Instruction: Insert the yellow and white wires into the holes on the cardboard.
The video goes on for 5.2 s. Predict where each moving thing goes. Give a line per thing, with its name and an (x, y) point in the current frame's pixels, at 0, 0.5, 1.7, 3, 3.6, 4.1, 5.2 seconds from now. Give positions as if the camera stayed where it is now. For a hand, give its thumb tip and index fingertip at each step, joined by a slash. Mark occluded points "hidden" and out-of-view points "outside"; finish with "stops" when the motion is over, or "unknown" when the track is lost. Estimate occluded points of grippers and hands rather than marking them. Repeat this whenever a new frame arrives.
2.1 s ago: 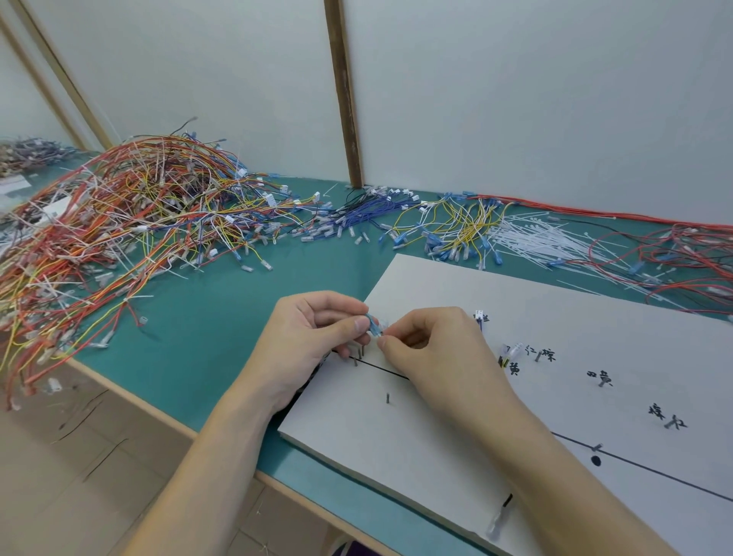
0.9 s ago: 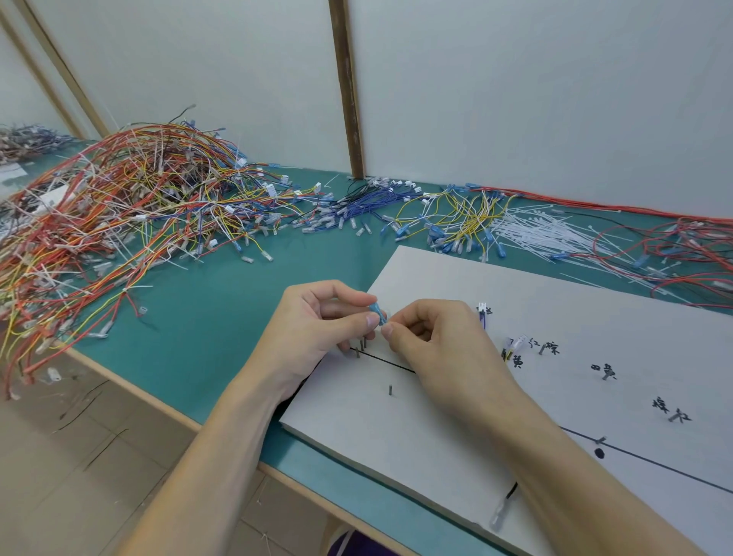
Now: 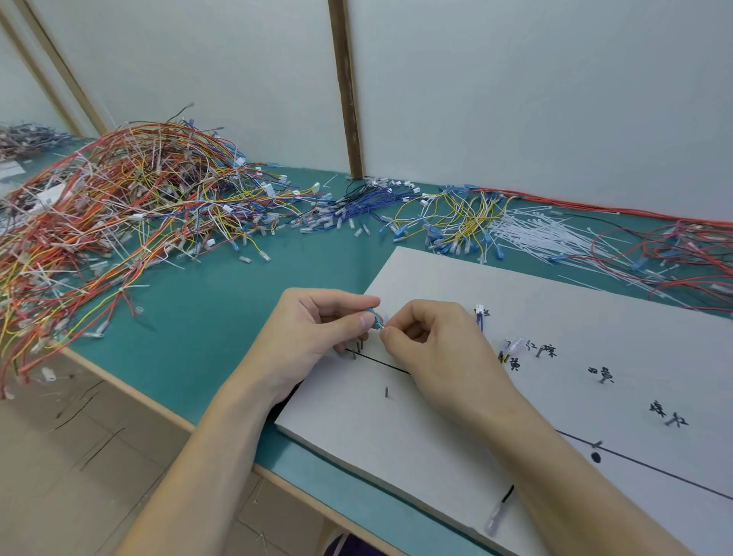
blue and white wires with blue connector: (377, 321) (378, 320) (384, 323) (398, 342) (394, 330) (393, 330) (410, 360)
left hand: (371, 317)/(377, 300) (374, 315)/(377, 305) (383, 317)/(375, 309) (387, 318)/(382, 306) (388, 312)/(398, 312) (383, 315)/(391, 317) (391, 320)/(400, 321)
right hand: (386, 328)/(388, 344) (387, 327)/(389, 345) (387, 328)/(388, 343) (422, 328)/(399, 313) (410, 330)/(394, 312) (407, 332)/(391, 317) (457, 364)/(442, 350)

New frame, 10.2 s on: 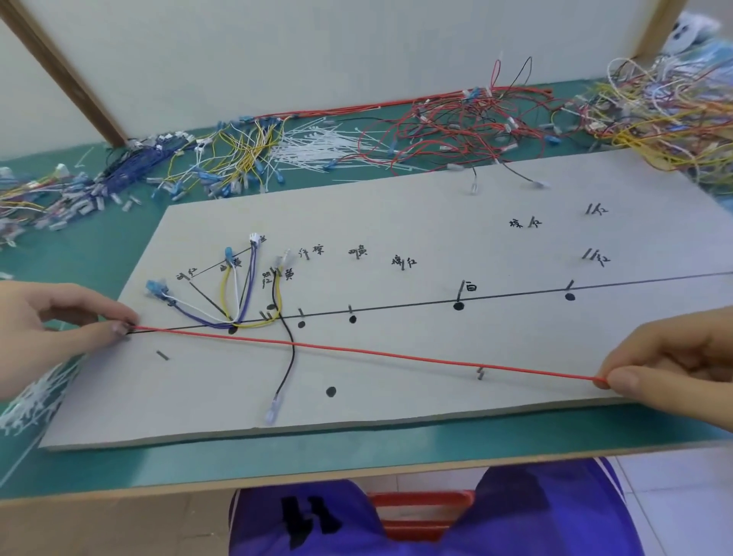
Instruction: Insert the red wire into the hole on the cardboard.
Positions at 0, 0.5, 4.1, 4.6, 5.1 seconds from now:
bunch of white cable ties: (34, 399) (34, 399) hidden hidden (76, 224)

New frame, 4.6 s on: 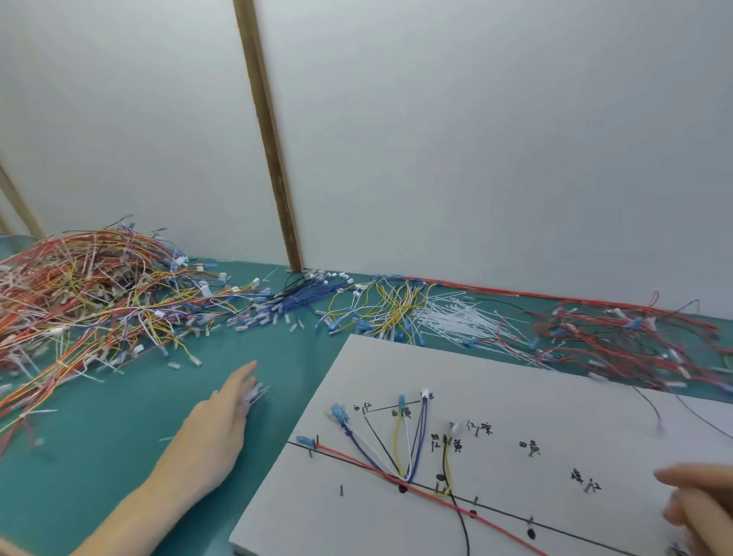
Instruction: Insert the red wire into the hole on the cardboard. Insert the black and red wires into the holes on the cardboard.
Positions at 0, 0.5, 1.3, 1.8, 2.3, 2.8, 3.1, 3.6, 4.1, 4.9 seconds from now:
branched red and black wire: hidden hidden (621, 338) (628, 326) (623, 291) (641, 238) (658, 185) (554, 333) (542, 345) (526, 198)

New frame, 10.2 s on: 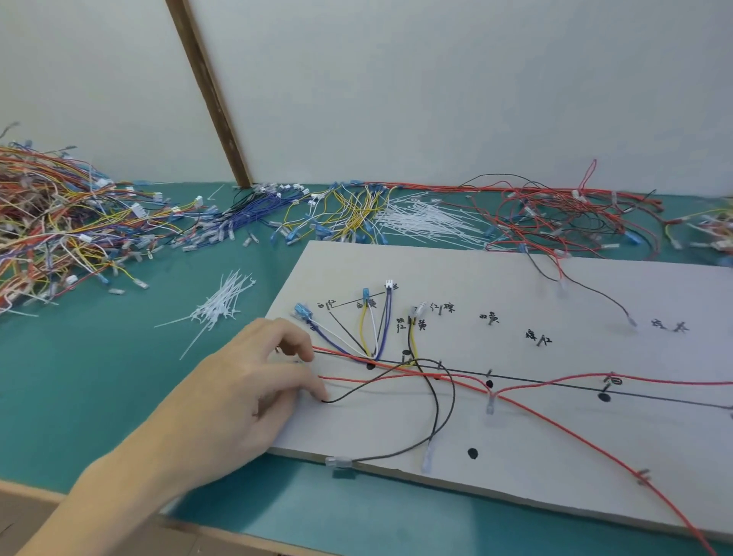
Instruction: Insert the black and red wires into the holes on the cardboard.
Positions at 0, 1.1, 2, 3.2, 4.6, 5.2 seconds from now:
branched red and black wire: hidden hidden (478, 377) (450, 340) (422, 364) (425, 371)

